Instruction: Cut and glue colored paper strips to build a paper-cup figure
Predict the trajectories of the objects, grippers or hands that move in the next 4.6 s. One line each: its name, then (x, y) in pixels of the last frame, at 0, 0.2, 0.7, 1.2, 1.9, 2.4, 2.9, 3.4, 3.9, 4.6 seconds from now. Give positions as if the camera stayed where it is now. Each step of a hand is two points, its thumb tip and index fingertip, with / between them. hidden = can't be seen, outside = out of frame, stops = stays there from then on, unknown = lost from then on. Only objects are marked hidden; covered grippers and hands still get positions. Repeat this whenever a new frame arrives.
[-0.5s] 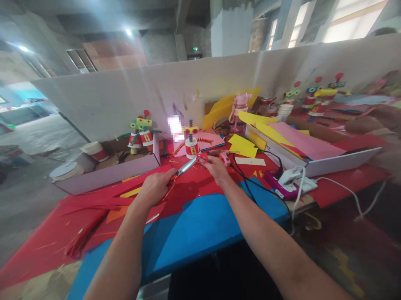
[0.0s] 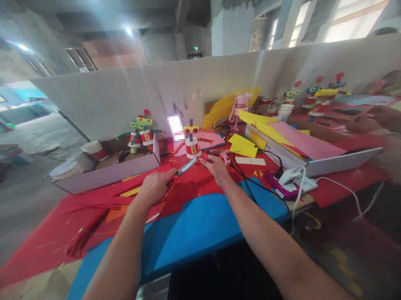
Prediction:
yellow-handled metal scissors: (178, 173) (178, 173) (178, 173) (178, 173) (178, 172) (178, 173) (178, 172) (178, 172) (178, 172) (164, 164)
left hand: (169, 181)/(175, 175) (169, 181)/(175, 175) (170, 181)/(175, 175) (169, 181)/(175, 175) (170, 180)/(177, 175) (170, 181)/(177, 175) (169, 180)/(177, 174) (169, 181)/(177, 174) (167, 179)/(176, 172) (158, 171)/(164, 157)

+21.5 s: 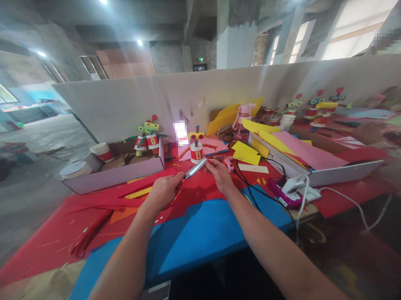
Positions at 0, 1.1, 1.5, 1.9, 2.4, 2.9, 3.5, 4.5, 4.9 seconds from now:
yellow-handled metal scissors: (185, 176) (185, 177) (184, 175) (188, 184) (191, 190) stops
small red paper piece: (206, 161) (205, 162) (207, 160) (210, 165) (208, 165) (193, 174) (190, 175) (188, 170) hidden
pink hot glue gun: (228, 163) (228, 163) (228, 163) (228, 163) (228, 163) (228, 163) (228, 163) (232, 159) (227, 151)
left hand: (177, 183)/(183, 179) (177, 184)/(182, 182) (175, 183)/(182, 179) (181, 190)/(185, 185) (185, 195)/(190, 191) (191, 174)/(188, 172) (191, 174)/(188, 175) (191, 171)/(189, 173) (189, 173)/(194, 172)
right hand: (205, 163)/(205, 164) (205, 163)/(205, 164) (206, 162)/(206, 163) (212, 159)/(214, 160) (210, 160)/(214, 160) (196, 170)/(198, 170) (190, 176)/(194, 176) (238, 164)/(238, 160) (228, 165)/(228, 165)

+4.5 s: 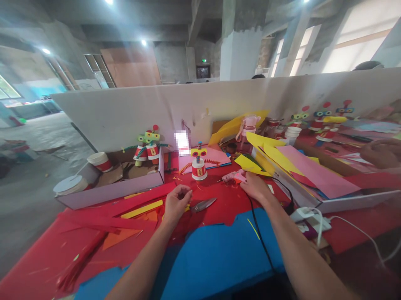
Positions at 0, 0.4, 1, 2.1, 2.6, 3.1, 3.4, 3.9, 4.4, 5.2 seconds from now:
pink hot glue gun: (236, 178) (232, 174) (219, 182) (216, 182) (217, 182) (217, 182) (216, 181) (217, 182) (226, 182) (224, 182)
left hand: (193, 192)/(190, 193) (190, 195)/(195, 193) (188, 197)/(195, 193) (188, 197)/(195, 192) (188, 197)/(194, 192) (188, 196)/(195, 192) (187, 196)/(195, 192) (187, 196)/(194, 192) (185, 194)/(192, 191) (184, 149)/(186, 149)
right hand: (242, 183)/(242, 177) (233, 190)/(233, 188) (222, 191)/(224, 193) (219, 191)/(218, 190) (220, 192)/(218, 188) (219, 191)/(218, 188) (219, 190)/(217, 186) (220, 191)/(222, 192) (225, 189)/(228, 191) (223, 174)/(227, 176)

